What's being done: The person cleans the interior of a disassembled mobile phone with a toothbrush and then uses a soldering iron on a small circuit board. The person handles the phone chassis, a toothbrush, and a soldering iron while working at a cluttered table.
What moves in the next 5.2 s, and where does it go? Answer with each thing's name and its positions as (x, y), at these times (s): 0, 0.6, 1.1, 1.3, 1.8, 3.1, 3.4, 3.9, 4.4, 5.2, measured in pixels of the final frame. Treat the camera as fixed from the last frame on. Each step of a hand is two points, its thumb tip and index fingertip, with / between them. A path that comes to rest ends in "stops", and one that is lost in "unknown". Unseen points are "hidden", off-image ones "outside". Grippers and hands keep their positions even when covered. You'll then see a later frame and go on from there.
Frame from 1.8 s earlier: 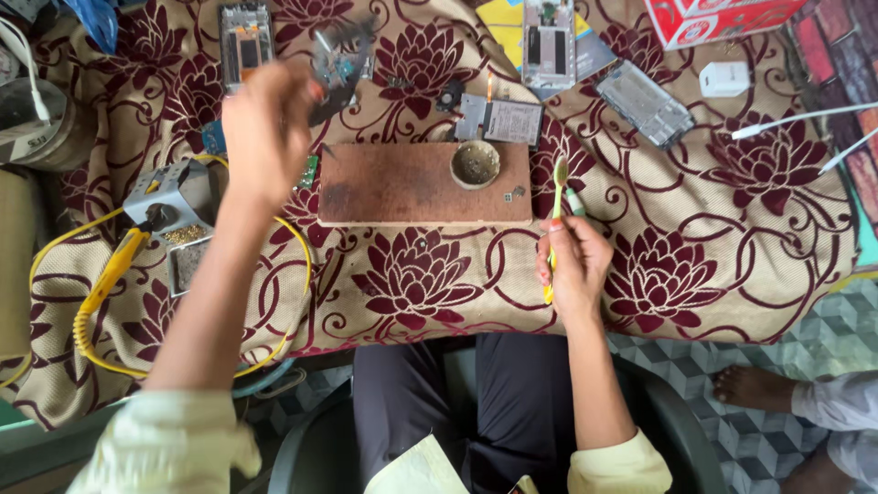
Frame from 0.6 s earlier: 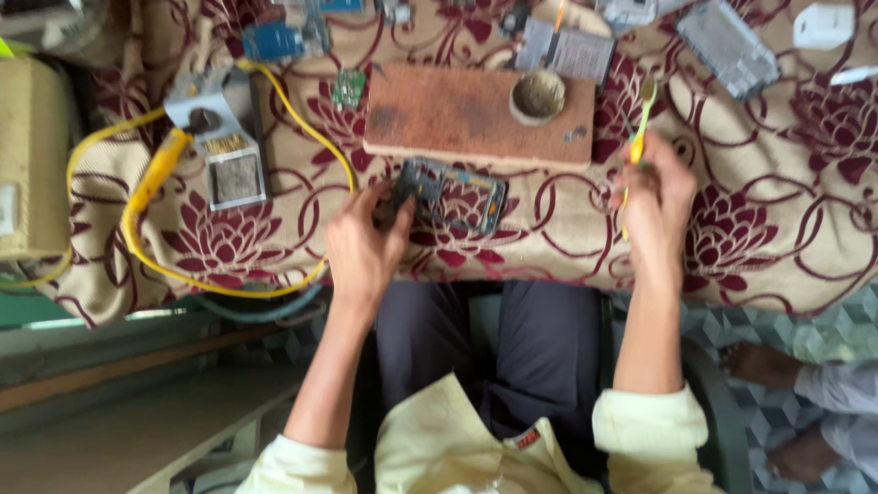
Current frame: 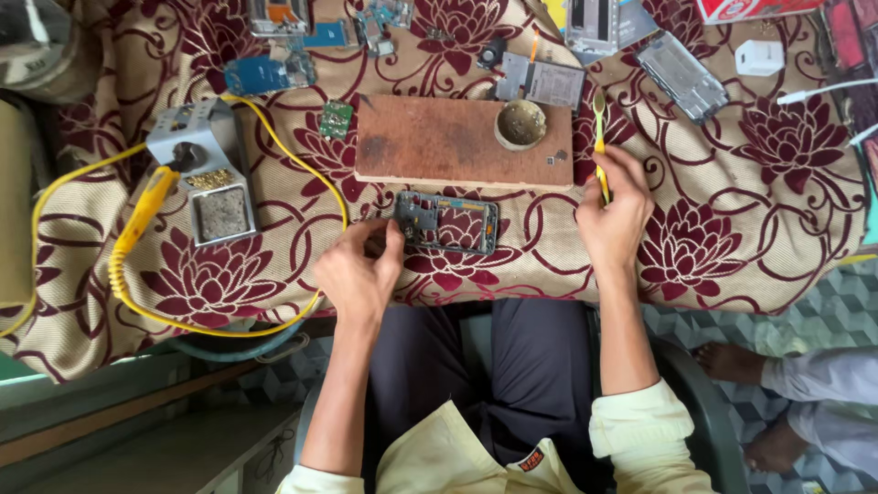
dark phone chassis frame: (446, 222) (439, 217) outside outside outside stops
small blue circuit board with metal shields: (375, 33) (375, 33) (375, 33) (375, 33) (375, 33) (375, 33) (375, 33) (375, 33) (375, 33) (376, 105)
blue L-shaped circuit board: (324, 36) (324, 36) (324, 36) (324, 36) (324, 36) outside (336, 46) (345, 45) stops
small irregular teal circuit board: (391, 11) (391, 11) (391, 11) (391, 11) (378, 2) hidden hidden (373, 2) outside (320, 8)
left hand: (392, 221)/(381, 218) (381, 216)/(376, 219) (372, 216)/(368, 228) (377, 208)/(369, 215) (380, 208)/(371, 210) (382, 210)/(373, 212) (378, 211)/(371, 211) (336, 216)/(327, 218) (297, 213)/(272, 195) (308, 214)/(292, 205)
right hand: (600, 182)/(600, 149) (472, 269)/(486, 189) (502, 50)/outside outside (373, 21)/outside outside (360, 35)/(337, 12) (391, 22)/outside outside (388, 127)/(330, 78)

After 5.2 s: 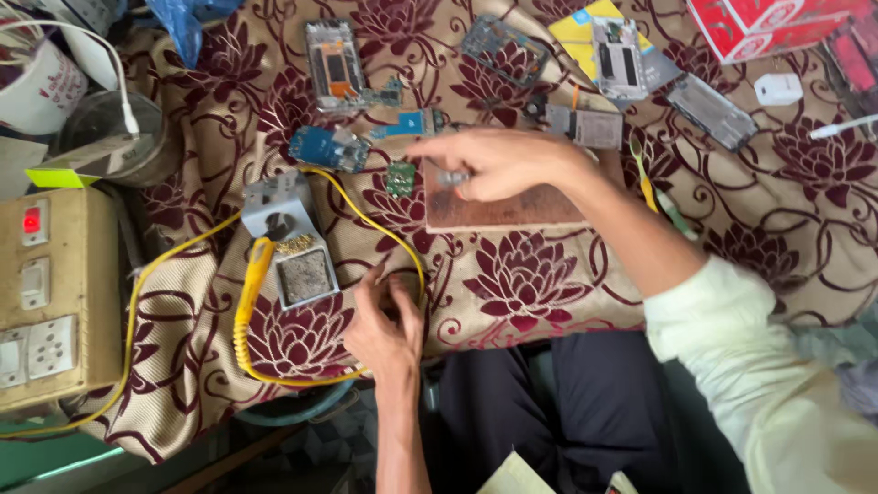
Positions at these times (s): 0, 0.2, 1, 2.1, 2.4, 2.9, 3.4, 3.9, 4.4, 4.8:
yellow soldering iron: (257, 263) (257, 263) (257, 263) (257, 263) (257, 263) (266, 294) (605, 191) (628, 265) (654, 274) (657, 283)
small blue circuit board with metal shields: (454, 176) (514, 250) (409, 286) (496, 279) (489, 276) stops
left hand: (390, 281)/(375, 274) (430, 287)/(412, 278) (389, 309)/(390, 309) (496, 293)/(465, 271) (479, 292)/(461, 273) (481, 298)/(466, 292) outside/(398, 493) (99, 281)/(3, 288) (112, 282)/outside (374, 321)/(348, 300)
right hand: (465, 193)/(408, 157) (505, 270)/(485, 232) (514, 295)/(494, 271) (653, 229)/(674, 214) (483, 280)/(483, 254) (273, 298)/(258, 298) (642, 203)/(630, 177) (648, 281)/(651, 263) (672, 292)/(674, 276) (653, 303)/(669, 284)

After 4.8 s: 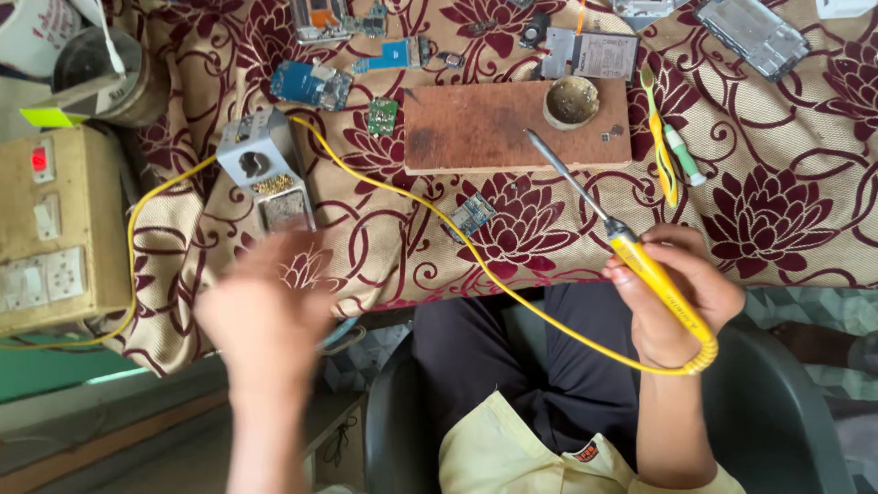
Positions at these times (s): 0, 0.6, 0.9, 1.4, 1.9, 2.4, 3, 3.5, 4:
yellow soldering iron: (628, 248) (737, 225) (671, 224) (649, 230) (729, 206) (718, 206) (649, 157) (649, 139) (636, 131)
left hand: (316, 264)/(291, 242) (394, 284)/(394, 284) (384, 303)/(378, 272) (247, 119)/(249, 117) (271, 290)/(269, 278) (346, 292)/(348, 276) (435, 253)/(411, 225) (436, 251)/(416, 222) (435, 250)/(409, 215)
right hand: (621, 270)/(641, 250) (718, 224)/(749, 210) (664, 222)/(684, 215) (672, 246)/(680, 231) (748, 220)/(759, 207) (744, 218)/(764, 206) (662, 178)/(691, 161) (661, 141)/(679, 130) (643, 128)/(658, 121)

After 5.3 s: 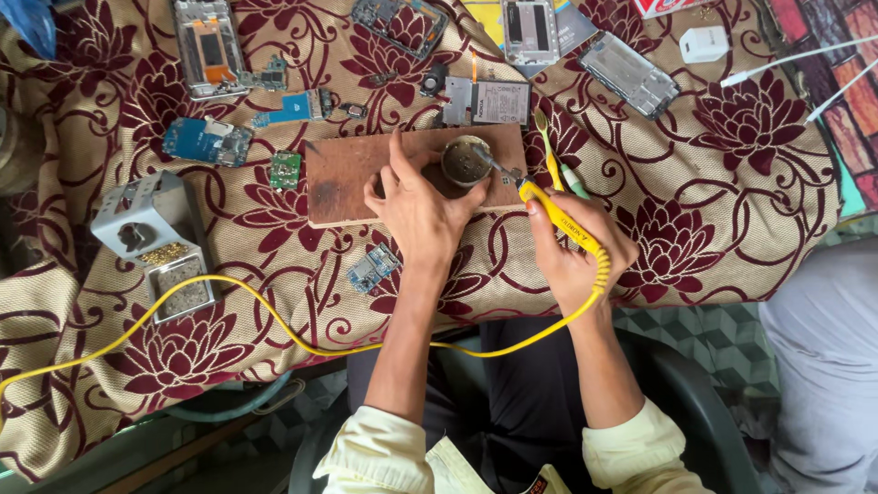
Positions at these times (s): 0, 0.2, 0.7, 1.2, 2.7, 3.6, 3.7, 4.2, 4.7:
yellow toothbrush: (551, 162) (551, 162) (551, 162) (551, 162) (551, 162) (555, 178) (551, 180) (495, 260) (500, 264)
yellow soldering iron: (536, 198) (544, 181) (570, 144) (576, 161) (515, 242) (463, 319) (462, 316) (457, 307) (455, 306)
left hand: (485, 185)/(392, 130) (482, 189)/(395, 129) (482, 197)/(405, 118) (482, 209)/(386, 118) (392, 302)/(366, 285) (485, 339)/(484, 318) (484, 336)/(484, 315) (476, 326)/(479, 310) (476, 325)/(476, 310)
right hand: (537, 201)/(555, 195) (551, 188)/(569, 177) (585, 138)/(592, 129) (598, 159)/(601, 150) (542, 256)/(542, 238) (552, 204)/(567, 193) (562, 201)/(569, 195) (516, 271)/(511, 257) (520, 274)/(510, 256)

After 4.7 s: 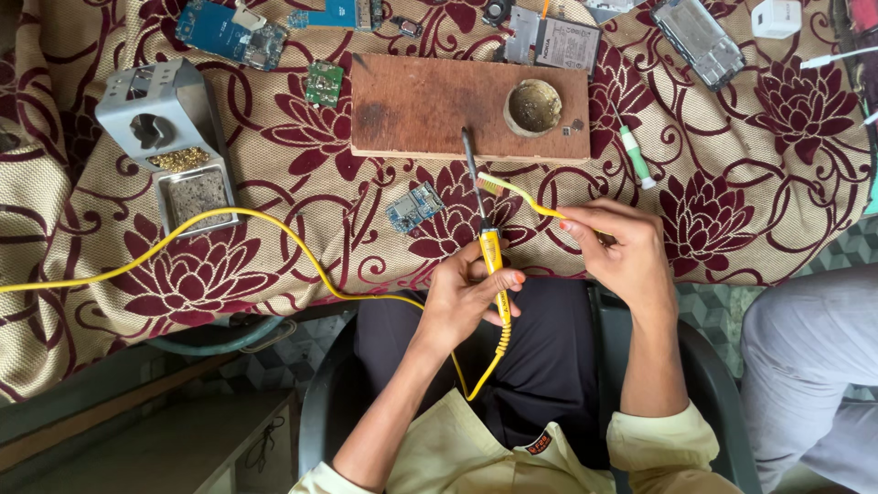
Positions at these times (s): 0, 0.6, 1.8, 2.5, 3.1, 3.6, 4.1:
yellow toothbrush: (543, 210) (548, 205) (628, 109) stops
yellow soldering iron: (490, 248) (490, 249) (507, 235) (491, 227) (562, 181) (570, 194) (573, 192)
left hand: (513, 270)/(508, 255) (514, 270)/(510, 257) (528, 255)/(527, 247) (526, 257)/(507, 241) (415, 244)/(384, 207) (406, 227)/(389, 194) (406, 222)/(385, 191)
right hand: (569, 222)/(562, 202) (568, 220)/(566, 200) (537, 249)/(542, 216) (498, 253)/(503, 228) (597, 181)/(574, 173) (603, 191)/(572, 187) (607, 186)/(579, 182)

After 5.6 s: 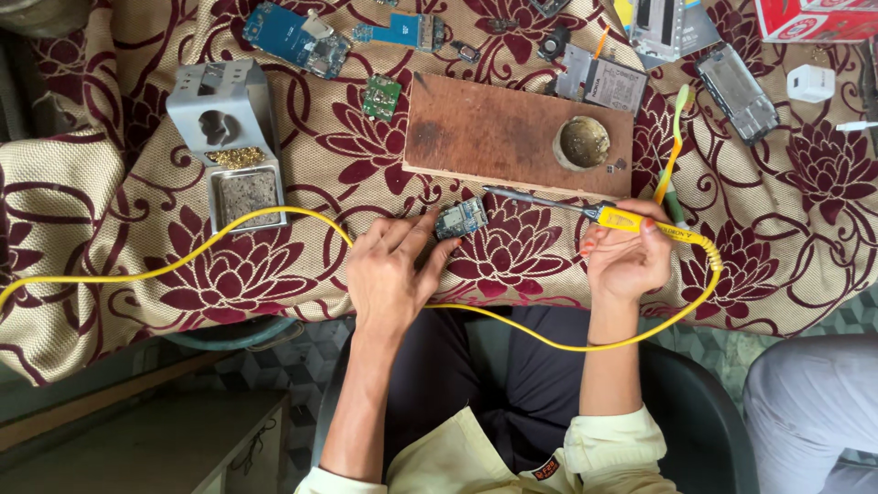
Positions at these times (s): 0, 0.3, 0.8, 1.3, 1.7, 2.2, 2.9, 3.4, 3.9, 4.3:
yellow soldering iron: (617, 218) (620, 219) (618, 222) (617, 224) (618, 225) (613, 228) (601, 236) (602, 234) (630, 236) (629, 236)
small blue circuit board with metal shields: (461, 218) (462, 219) (462, 220) (462, 220) (461, 221) (461, 222) (462, 221) (461, 223) (458, 243) (476, 252)
left hand: (456, 243)/(436, 205) (455, 241)/(438, 208) (457, 240)/(439, 207) (458, 241)/(439, 210) (457, 239)/(439, 210) (457, 241)/(439, 210) (456, 242)/(437, 210) (457, 242)/(436, 212) (435, 245)/(443, 240) (474, 290)/(453, 249)
right hand: (660, 222)/(628, 206) (662, 223)/(629, 207) (661, 226)/(626, 211) (659, 227)/(626, 212) (660, 228)/(627, 214) (653, 231)/(621, 221) (633, 234)/(606, 225) (634, 236)/(608, 225) (673, 233)/(639, 224) (674, 234)/(639, 226)

